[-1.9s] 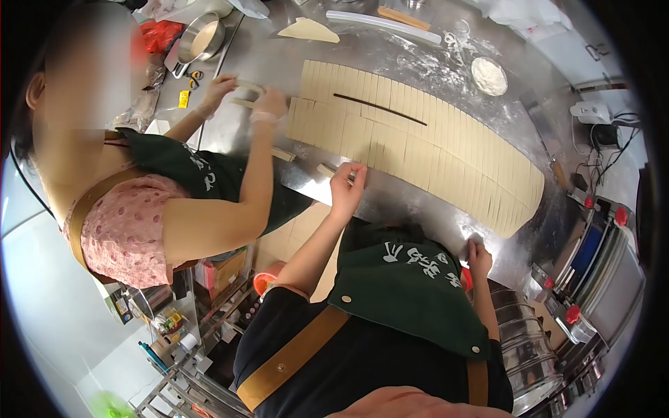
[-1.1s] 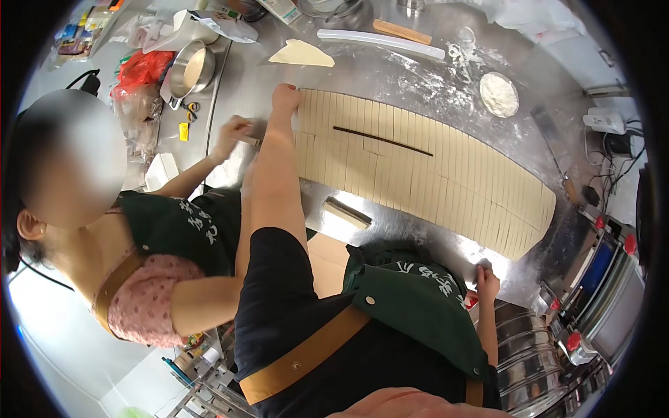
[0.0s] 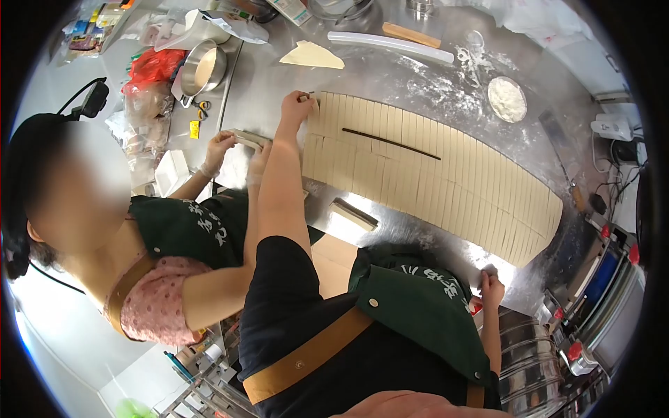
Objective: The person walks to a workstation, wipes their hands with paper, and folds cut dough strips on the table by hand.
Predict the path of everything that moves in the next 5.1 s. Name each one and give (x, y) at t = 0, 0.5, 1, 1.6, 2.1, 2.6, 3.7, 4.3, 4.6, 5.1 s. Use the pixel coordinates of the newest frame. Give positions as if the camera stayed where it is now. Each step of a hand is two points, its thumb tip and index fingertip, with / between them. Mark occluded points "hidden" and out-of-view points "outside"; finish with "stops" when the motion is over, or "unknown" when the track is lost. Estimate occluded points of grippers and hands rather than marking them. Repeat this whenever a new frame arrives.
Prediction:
cut dough strip: (313, 112) (309, 135) (356, 172) (419, 176) (386, 83) (390, 76) (398, 76) (390, 78) hidden hidden
cut dough strip: (318, 113) (313, 135) (361, 169) (425, 167) (392, 76) (394, 65) (411, 59) (390, 70) (389, 77) (394, 77)
left hand: (313, 100)/(308, 98) (304, 131)/(299, 127) (356, 171)/(354, 164) (410, 160)/(412, 151) (374, 78)/(375, 70) (369, 76)/(373, 71) (385, 56)/(383, 51) (370, 64)/(370, 62) (369, 74)/(368, 72) (375, 83)/(378, 72)
right hand: (485, 272)/(483, 285) (481, 272)/(482, 285) (420, 222)/(435, 192) (429, 184)/(426, 180) (403, 88)/(403, 83) (403, 74)/(406, 72) (413, 63)/(412, 60) (410, 72)/(409, 72) (407, 74)/(407, 74) (414, 83)/(415, 76)

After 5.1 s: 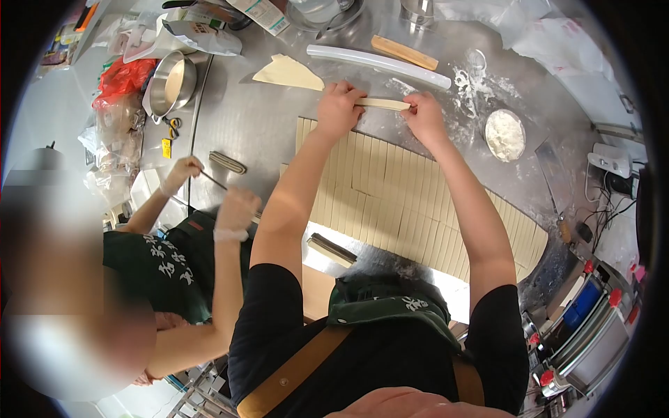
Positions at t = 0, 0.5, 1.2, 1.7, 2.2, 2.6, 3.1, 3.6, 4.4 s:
cut dough strip: hidden hidden (300, 142) (300, 145) (289, 159) (297, 181) (372, 117) (380, 102) (386, 104)
left hand: (359, 109)/(363, 97) (360, 106)/(365, 97) (300, 103)/(307, 93) (295, 127)/(300, 115) (278, 152)/(279, 149) (282, 181)/(283, 173) (354, 113)/(351, 111) (360, 99)/(355, 97) (368, 110)/(372, 99)
right hand: (404, 111)/(405, 103) (404, 112)/(406, 105) (408, 120)/(411, 103) (406, 158)/(409, 147) (375, 173)/(378, 163) (322, 189)/(321, 156) (392, 122)/(391, 118) (401, 102)/(403, 100) (400, 114)/(401, 102)

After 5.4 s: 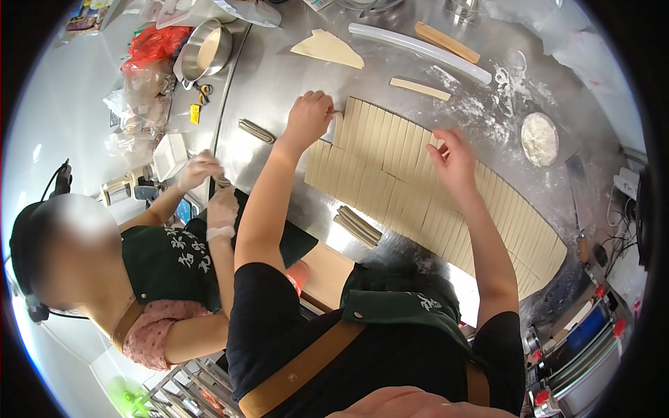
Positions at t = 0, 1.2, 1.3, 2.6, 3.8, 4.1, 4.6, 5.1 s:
cut dough strip: (339, 126) (418, 90) stops
left hand: (329, 113)/(328, 110) (396, 83)/(392, 81) (396, 80)/(393, 78) (362, 87)/(367, 74) (348, 109)/(346, 101) stops
right hand: (428, 147)/(435, 135) (441, 96)/(440, 93) (442, 92)/(441, 90) (451, 112)/(459, 95) (423, 244)/(428, 235) (420, 251)/(423, 241) (356, 154)/(357, 127) (354, 138)/(353, 113)

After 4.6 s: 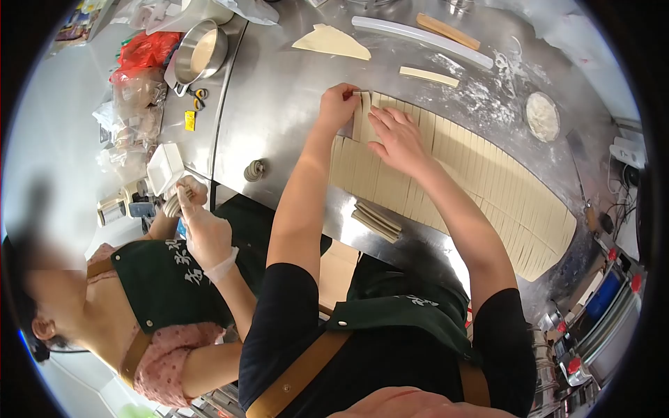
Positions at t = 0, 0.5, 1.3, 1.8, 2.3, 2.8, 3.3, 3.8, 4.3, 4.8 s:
cut dough strip: (358, 116) (356, 111) (341, 132) (328, 159) (339, 136) (349, 104) (327, 73) stops
cut dough strip: (366, 115) (366, 115) (366, 115) (366, 115) (366, 115) (366, 115) (366, 115) (361, 108) (354, 131) (330, 85)
left hand: (355, 97)/(355, 90) (357, 99)/(358, 92) (341, 133)/(340, 127) (325, 158)/(323, 150) (326, 129)/(326, 120) (330, 100)/(329, 95) (306, 77)/(300, 71) (358, 96)/(362, 91) (338, 124)/(340, 121) (307, 81)/(307, 78)
right hand: (373, 143)/(374, 115) (368, 128)/(366, 102) (377, 148)/(378, 126) (346, 170)/(345, 157) (364, 144)/(364, 135) (374, 109)/(372, 104) (367, 80)/(365, 73) (394, 133)/(395, 126) (357, 140)/(357, 122) (352, 95)/(353, 90)

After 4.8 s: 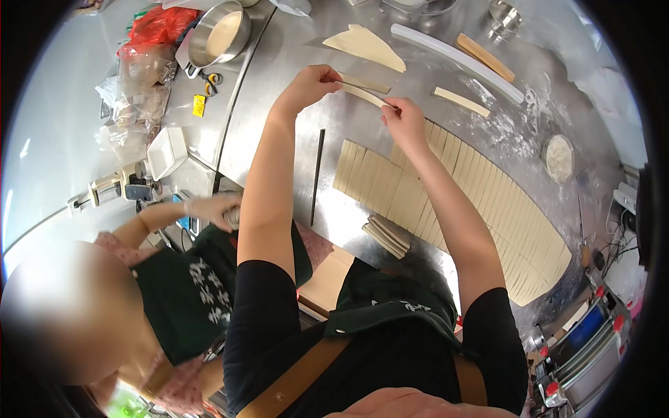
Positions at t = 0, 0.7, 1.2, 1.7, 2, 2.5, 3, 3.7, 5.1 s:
cut dough strip: (405, 134) (405, 134) (405, 134) (405, 134) (408, 139) (387, 169) (356, 91) (359, 79) (363, 81)
left hand: (338, 86)/(339, 83) (337, 74)/(338, 66) (346, 82)/(352, 76) (401, 117)/(409, 106) (402, 120)/(404, 115) (375, 169)/(375, 162) (338, 85)/(334, 82) (340, 76)/(339, 62) (408, 122)/(415, 113)
right hand: (383, 108)/(384, 102) (381, 89)/(384, 81) (386, 91)/(386, 78) (433, 157)/(437, 149) (420, 153)/(425, 140) (391, 174)/(390, 153) (380, 100)/(381, 95) (381, 88)/(386, 81) (431, 173)/(433, 167)

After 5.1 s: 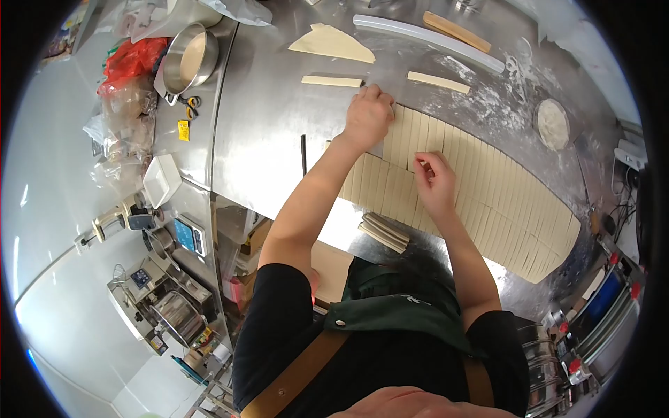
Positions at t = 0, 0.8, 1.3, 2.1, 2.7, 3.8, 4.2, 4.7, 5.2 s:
cut dough strip: (389, 135) (349, 126) (328, 82) (337, 80) (334, 81) stops
left hand: (385, 113)/(390, 103) (324, 122)/(321, 116) (305, 78)/(303, 77) (330, 88)/(333, 74) (319, 83)/(327, 75) (325, 150)/(328, 137) (327, 147)/(324, 138) (333, 156)/(329, 148) (327, 171)/(326, 163)
right hand: (416, 162)/(417, 156) (370, 136)/(369, 128) (352, 80)/(351, 77) (347, 87)/(347, 75) (359, 85)/(354, 83) (477, 258)/(479, 253) (472, 258)/(473, 252) (462, 251)/(462, 246) (403, 233)/(402, 225)

